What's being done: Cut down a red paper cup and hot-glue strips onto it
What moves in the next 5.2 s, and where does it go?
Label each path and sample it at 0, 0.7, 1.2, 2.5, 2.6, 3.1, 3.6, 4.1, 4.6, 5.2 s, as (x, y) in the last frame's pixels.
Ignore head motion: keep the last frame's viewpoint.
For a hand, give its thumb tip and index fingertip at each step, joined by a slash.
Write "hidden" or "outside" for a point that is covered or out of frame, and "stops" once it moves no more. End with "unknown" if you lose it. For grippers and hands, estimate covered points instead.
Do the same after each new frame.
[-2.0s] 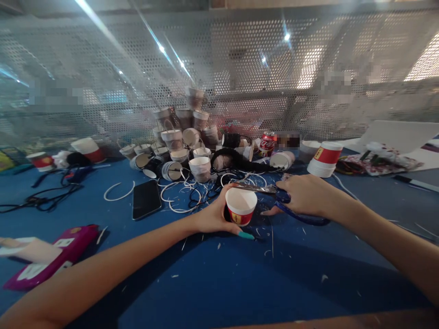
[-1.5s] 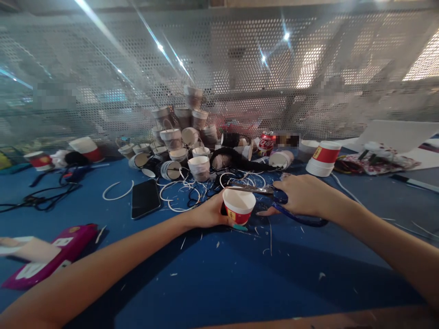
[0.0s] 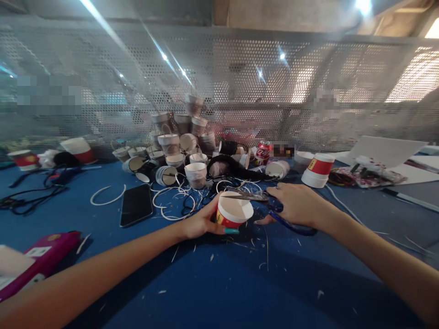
red and white paper cup: (233, 212) (224, 208) (225, 209) (217, 200) (217, 199) (226, 203) (227, 207) (224, 200) (229, 207) (221, 199)
blue-handled scissors: (270, 202) (259, 207) (261, 209) (267, 200) (266, 199) (262, 203) (262, 207) (262, 197) (268, 193) (270, 202)
left hand: (227, 234)/(236, 193) (232, 228)/(231, 196) (232, 228)/(232, 197) (222, 206)/(226, 196) (221, 205)/(226, 193) (229, 224)/(228, 190) (231, 228)/(232, 196) (229, 220)/(225, 191) (226, 210)/(224, 191) (218, 204)/(224, 169)
right hand: (263, 213)/(268, 197) (253, 215)/(260, 205) (255, 215)/(261, 206) (261, 202)/(267, 203) (260, 201)/(267, 204) (254, 210)/(263, 195) (255, 213)/(262, 201) (259, 203)/(269, 200) (267, 197)/(275, 191) (257, 205)/(257, 184)

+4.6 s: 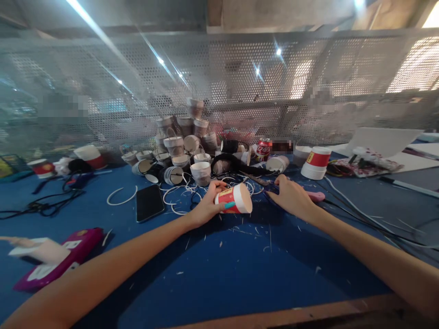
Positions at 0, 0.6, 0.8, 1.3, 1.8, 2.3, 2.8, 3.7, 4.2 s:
red and white paper cup: (234, 199) (226, 192) (232, 197) (227, 203) (231, 204) (230, 203) (230, 203) (234, 201) (234, 202)
blue-handled scissors: (269, 186) (272, 195) stops
pink hot glue gun: (313, 195) (313, 195) (313, 195) (313, 195) (313, 195) (313, 195) (313, 195) (301, 183) (297, 174)
left hand: (231, 202)/(229, 186) (224, 196)/(227, 166) (229, 198)/(232, 169) (182, 140)/(185, 139) (185, 135)/(200, 139) (181, 136)/(195, 142) (224, 196)/(224, 172) (236, 212)/(235, 192) (236, 210)/(235, 190)
right hand: (269, 190)/(276, 184) (260, 197)/(258, 177) (231, 218)/(234, 182) (221, 223)/(227, 198) (227, 196)/(238, 166) (193, 173)/(200, 178) (236, 171)/(235, 161) (303, 188)/(300, 179) (297, 164)/(293, 170)

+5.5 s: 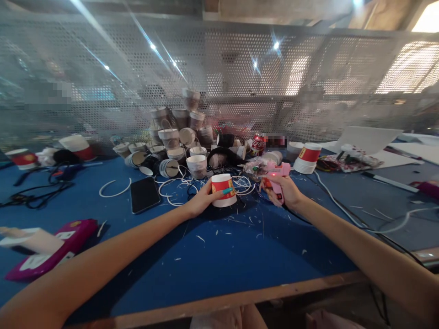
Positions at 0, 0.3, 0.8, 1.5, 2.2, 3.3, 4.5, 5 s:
pink hot glue gun: (274, 175) (276, 175) (269, 183) (266, 184) (267, 182) (270, 180) (268, 185) (266, 186)
left hand: (226, 191)/(225, 180) (228, 193)/(225, 179) (228, 191)/(225, 181) (230, 196)/(227, 184) (230, 201)/(227, 184) (225, 194)/(220, 171) (231, 202)/(223, 183) (231, 202)/(224, 183)
right hand: (266, 175)/(265, 186) (268, 175)/(265, 186) (260, 189)/(260, 199) (259, 190)/(261, 201) (261, 189)/(262, 202) (264, 184)/(262, 197) (257, 193)/(263, 203) (254, 194)/(261, 204)

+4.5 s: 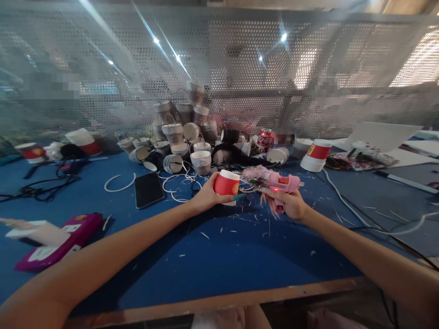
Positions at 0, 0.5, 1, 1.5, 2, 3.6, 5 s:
red and white paper cup: (227, 186) (227, 186) (226, 185) (224, 182) (231, 185) (236, 192) (236, 192)
pink hot glue gun: (276, 182) (275, 183) (272, 184) (272, 183) (300, 172) (317, 189) (317, 189)
right hand: (264, 191)/(269, 201) (261, 192)/(267, 202) (260, 194)/(263, 199) (260, 189)/(265, 195) (302, 180)/(308, 173) (279, 160)/(273, 165) unknown

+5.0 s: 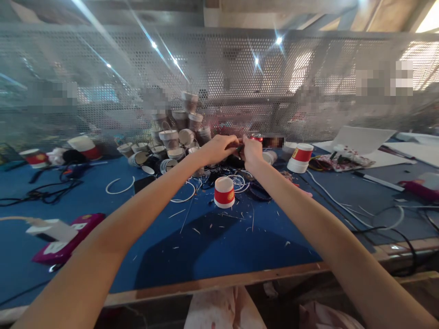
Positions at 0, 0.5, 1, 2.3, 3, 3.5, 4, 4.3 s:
thin black strip: hidden (239, 159) (250, 163) (240, 171) (227, 189) stops
left hand: (237, 148)/(239, 147) (217, 158)/(218, 157) (248, 157)/(243, 169) (228, 188)/(224, 167) (228, 203)/(226, 174) (223, 202)/(226, 172) (218, 195)/(224, 171) (218, 194)/(224, 171)

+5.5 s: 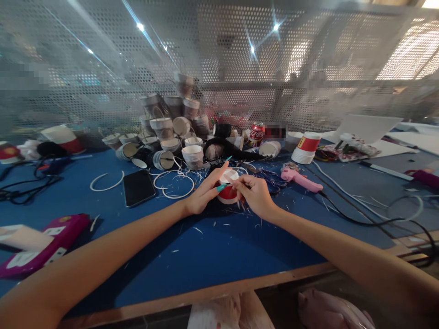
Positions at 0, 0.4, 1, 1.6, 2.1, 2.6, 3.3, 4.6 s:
red and white paper cup: (228, 186) (228, 187) (229, 186) (227, 186) (219, 174) stops
pink hot glue gun: (300, 179) (300, 179) (300, 179) (300, 179) (292, 166) (281, 148) (258, 172) (260, 168)
thin black strip: (228, 184) (228, 184) (229, 183) (231, 186) (221, 176) (222, 172) (223, 175) (223, 176)
left hand: (221, 189)/(228, 164) (221, 188)/(228, 164) (221, 188)/(227, 164) (231, 200)/(224, 160) (227, 188)/(214, 160) (225, 184)/(216, 162) stops
right hand: (233, 180)/(236, 192) (232, 181)/(237, 192) (232, 181)/(238, 191) (261, 163)/(266, 158) unknown

